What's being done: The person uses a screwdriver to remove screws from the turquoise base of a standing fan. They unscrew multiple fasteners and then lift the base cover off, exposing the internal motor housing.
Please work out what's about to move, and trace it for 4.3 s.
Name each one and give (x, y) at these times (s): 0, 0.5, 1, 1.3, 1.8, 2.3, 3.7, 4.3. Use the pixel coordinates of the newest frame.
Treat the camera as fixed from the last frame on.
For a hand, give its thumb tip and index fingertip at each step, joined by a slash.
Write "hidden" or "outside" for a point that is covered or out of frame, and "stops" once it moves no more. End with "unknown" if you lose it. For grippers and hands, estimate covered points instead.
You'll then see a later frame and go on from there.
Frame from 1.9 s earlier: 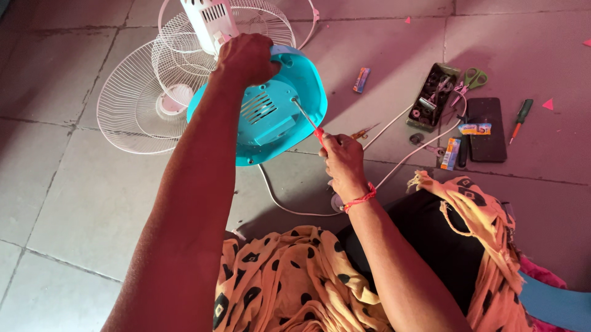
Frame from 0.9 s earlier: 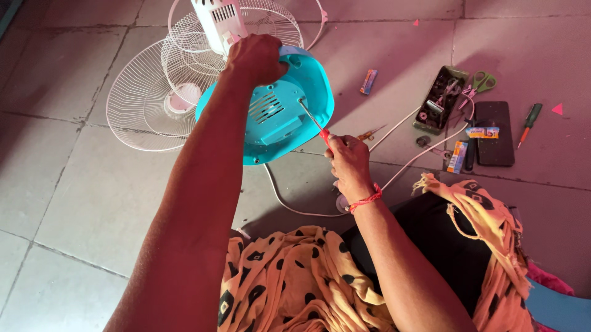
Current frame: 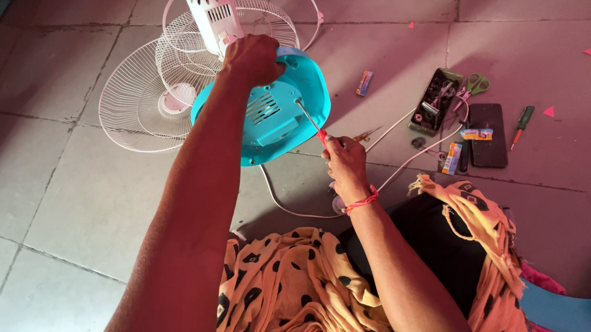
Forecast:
left hand: (280, 67)/(274, 55) (280, 67)/(273, 56) (280, 66)/(273, 55) (279, 66)/(274, 54) (280, 66)/(274, 55) (280, 67)/(274, 56) (294, 69)/(280, 35) (312, 113)/(313, 124)
right hand: (329, 136)/(325, 144) (327, 136)/(325, 146) (317, 141)/(327, 146) (317, 143)/(325, 146) (325, 139)/(330, 143) (324, 139)/(329, 143) (317, 134)/(327, 128) (336, 132)/(327, 151)

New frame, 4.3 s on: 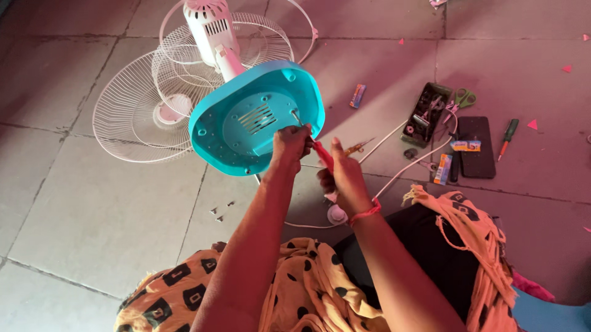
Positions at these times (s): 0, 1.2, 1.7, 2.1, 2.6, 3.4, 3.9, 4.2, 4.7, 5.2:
left hand: (308, 123)/(309, 134) (281, 86)/(268, 74) (294, 89)/(271, 82) (312, 127)/(308, 139) (310, 123)/(307, 136) (295, 89)/(281, 68) (279, 81)/(279, 67) (274, 74)/(280, 64) stops
right hand: (331, 142)/(322, 159) (321, 144)/(316, 155) (319, 141)/(332, 135) (319, 142)/(327, 147) (317, 153)/(331, 150) (322, 147)/(323, 150) (323, 149)/(322, 152) (321, 146)/(320, 151) (321, 146)/(321, 151) (324, 144)/(311, 154)

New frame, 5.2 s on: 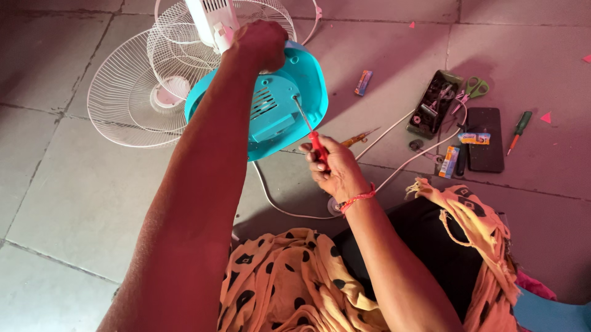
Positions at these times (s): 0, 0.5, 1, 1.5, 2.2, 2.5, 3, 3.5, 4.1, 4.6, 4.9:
red-handled screwdriver: (314, 136) (311, 138) (312, 135) (316, 136) (295, 169) (292, 169) (285, 168) (283, 169) (284, 172) (288, 172) (291, 173)
left hand: (272, 56)/(280, 47) (275, 57)/(282, 50) (276, 60)/(282, 52) (288, 72)/(285, 35) (271, 185)/(257, 177) (285, 170)/(289, 167) (280, 161)/(287, 162) (279, 161)/(286, 164) (278, 157)/(283, 166) (243, 87)/(222, 60) (241, 91)/(235, 64)
right hand: (323, 134)/(309, 145) (312, 133)/(309, 146) (305, 138)/(316, 142) (311, 135)/(322, 133) (295, 170)/(302, 174) (291, 168)/(298, 176) (284, 170)/(287, 175) (285, 172)/(289, 174) (288, 170)/(286, 178) stops

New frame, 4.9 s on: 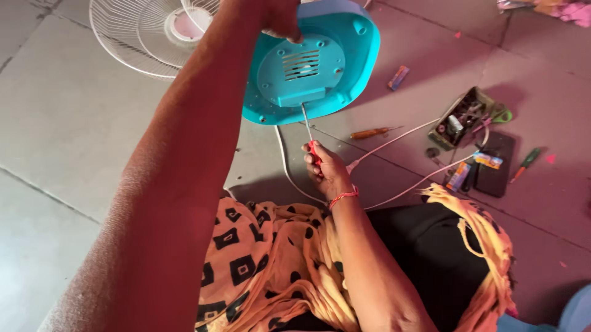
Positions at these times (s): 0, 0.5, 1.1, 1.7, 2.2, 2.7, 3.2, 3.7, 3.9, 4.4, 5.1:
red-handled screwdriver: (312, 145) (313, 142) (318, 140) (309, 135) (313, 137) (317, 140) (325, 139) (318, 139) stops
left hand: (297, 44)/(297, 14) (302, 49)/(294, 25) (323, 55)/(304, 37) (309, 119)/(306, 128) (317, 33)/(305, 8) (318, 34)/(311, 12) (321, 35)/outside (318, 128)/(309, 137) (319, 127)/(312, 135) stops
right hand: (316, 142)/(305, 149) (319, 135)/(309, 145) (308, 143)/(319, 142) (322, 138)/(303, 150) (320, 138)/(311, 147) (320, 137)/(314, 144) (322, 140)/(330, 138) (312, 146)/(325, 143) (318, 139)/(323, 145) (326, 142)/(317, 154) (323, 141)/(311, 154)

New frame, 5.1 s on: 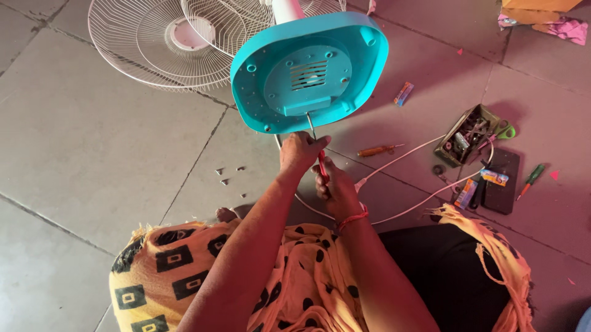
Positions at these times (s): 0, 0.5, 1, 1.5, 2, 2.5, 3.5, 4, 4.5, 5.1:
red-handled screwdriver: (320, 155) (321, 152) (316, 151) (327, 152) (329, 159) (319, 160) (320, 189) (320, 189) (320, 189) (320, 158)
left hand: (327, 140)/(316, 152) (320, 141)/(316, 151) (327, 45)/(314, 12) (328, 50)/(321, 27) (330, 57)/(321, 34) (327, 59)/(318, 37) (324, 60)/(316, 37) (330, 61)/(314, 46) (328, 63)/(316, 44) (321, 56)/(314, 32)
right hand: (329, 156)/(316, 170) (322, 158)/(324, 164) (327, 153)/(314, 163) (324, 152)/(330, 158) (323, 159)/(333, 156) (316, 158)/(319, 154) (307, 122)/(301, 128) (307, 122)/(308, 126) (303, 139)/(313, 140) (320, 159)/(319, 166)

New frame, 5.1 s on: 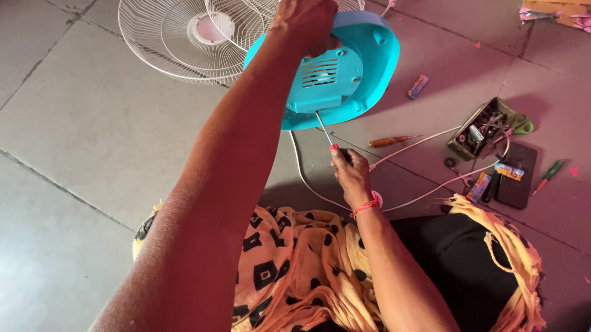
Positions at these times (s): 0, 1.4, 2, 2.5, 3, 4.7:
red-handled screwdriver: (334, 148) (330, 150) (331, 152) (333, 152) (329, 153) (334, 167)
right hand: (334, 150)/(332, 157) (336, 149)/(326, 157) (334, 148)/(328, 156) (324, 147)/(329, 156) (324, 148)/(328, 148) (324, 114)/(322, 119)

